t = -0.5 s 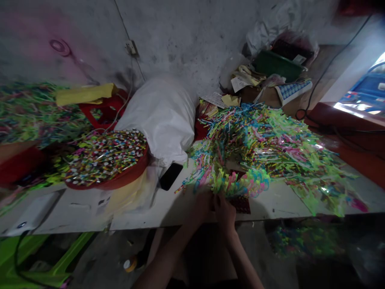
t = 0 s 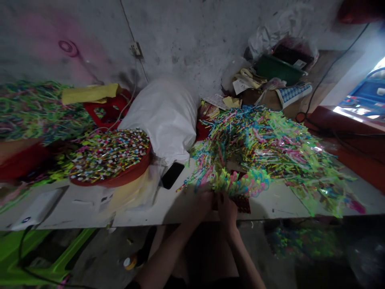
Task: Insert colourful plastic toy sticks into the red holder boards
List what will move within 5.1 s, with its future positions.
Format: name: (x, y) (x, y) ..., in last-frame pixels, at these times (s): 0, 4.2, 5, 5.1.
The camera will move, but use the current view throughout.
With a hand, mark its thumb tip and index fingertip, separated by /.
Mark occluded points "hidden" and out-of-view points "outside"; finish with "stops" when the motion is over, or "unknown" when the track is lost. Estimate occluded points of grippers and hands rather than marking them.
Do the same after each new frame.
left hand: (214, 197)/(216, 201) (186, 177)/(184, 174) unknown
right hand: (218, 194)/(218, 194) (257, 215)/(256, 205) (192, 239)/(189, 229) (187, 238)/(184, 228)

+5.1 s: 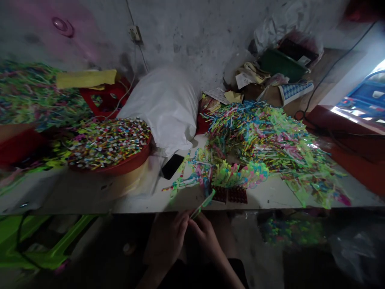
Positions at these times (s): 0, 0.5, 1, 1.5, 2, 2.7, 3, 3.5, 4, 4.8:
green plastic toy stick: (203, 205) (229, 210) (260, 197) (259, 193) (256, 193) hidden hidden hidden hidden hidden
blue plastic toy stick: (206, 187) (206, 187) (206, 187) (206, 187) (206, 198) (204, 218) (244, 222) (270, 205) (266, 195) (262, 191)
left hand: (187, 220)/(196, 210) (215, 234)/(214, 209) (238, 217)/(239, 202) (239, 218)/(239, 201) (225, 203)/(225, 194) (202, 217)/(205, 222) (214, 221)/(216, 212) (225, 214)/(225, 198) (233, 214)/(236, 199) (200, 184)/(200, 182)
right hand: (190, 222)/(186, 214) (213, 221)/(212, 226) (252, 193)/(251, 200) (250, 190)/(250, 197) (247, 190)/(250, 193) (210, 210)/(202, 197) (235, 212)/(230, 203) (253, 197)/(251, 205) (251, 193)/(249, 202) (242, 207)/(241, 207)

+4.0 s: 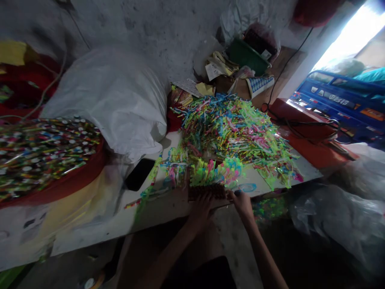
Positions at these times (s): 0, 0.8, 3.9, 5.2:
left hand: (214, 214)/(215, 197) (175, 190)/(176, 187) (196, 210)/(200, 197) (213, 205)/(217, 194)
right hand: (229, 190)/(228, 198) (221, 205)/(220, 205) (226, 200)/(226, 198) (228, 196)/(223, 191)

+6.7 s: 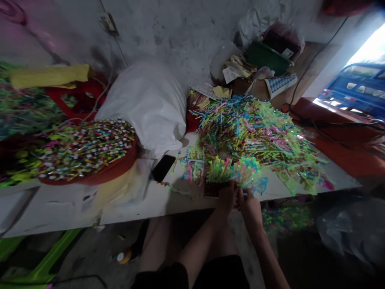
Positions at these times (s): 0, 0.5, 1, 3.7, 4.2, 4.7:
pale green toy stick with beaded tip: (175, 189) (175, 189) (207, 199) hidden hidden hidden
left hand: (237, 189)/(234, 184) (236, 191)/(237, 187) (213, 220)/(216, 209) unknown

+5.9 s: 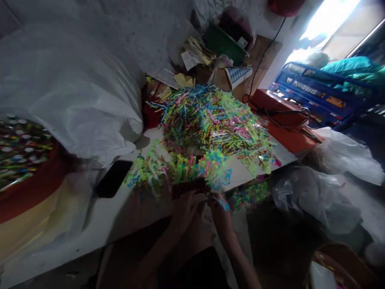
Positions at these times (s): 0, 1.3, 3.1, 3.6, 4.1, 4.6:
light green plastic toy stick: hidden hidden (136, 179) (181, 183) (225, 188) (224, 190)
left hand: (195, 200)/(197, 190) (204, 195)/(205, 194) (131, 190)/(140, 187) unknown
right hand: (211, 198)/(206, 196) (210, 195)/(206, 196) (169, 216)/(169, 216) (158, 209)/(158, 201) (209, 190)/(205, 194) (213, 189)/(209, 189)

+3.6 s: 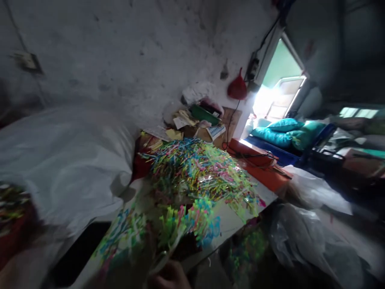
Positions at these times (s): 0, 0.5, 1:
light green plastic toy stick: (171, 242) (217, 240) (217, 244)
right hand: (146, 282)/(143, 273) (200, 246)/(197, 252) (204, 244)/(200, 246)

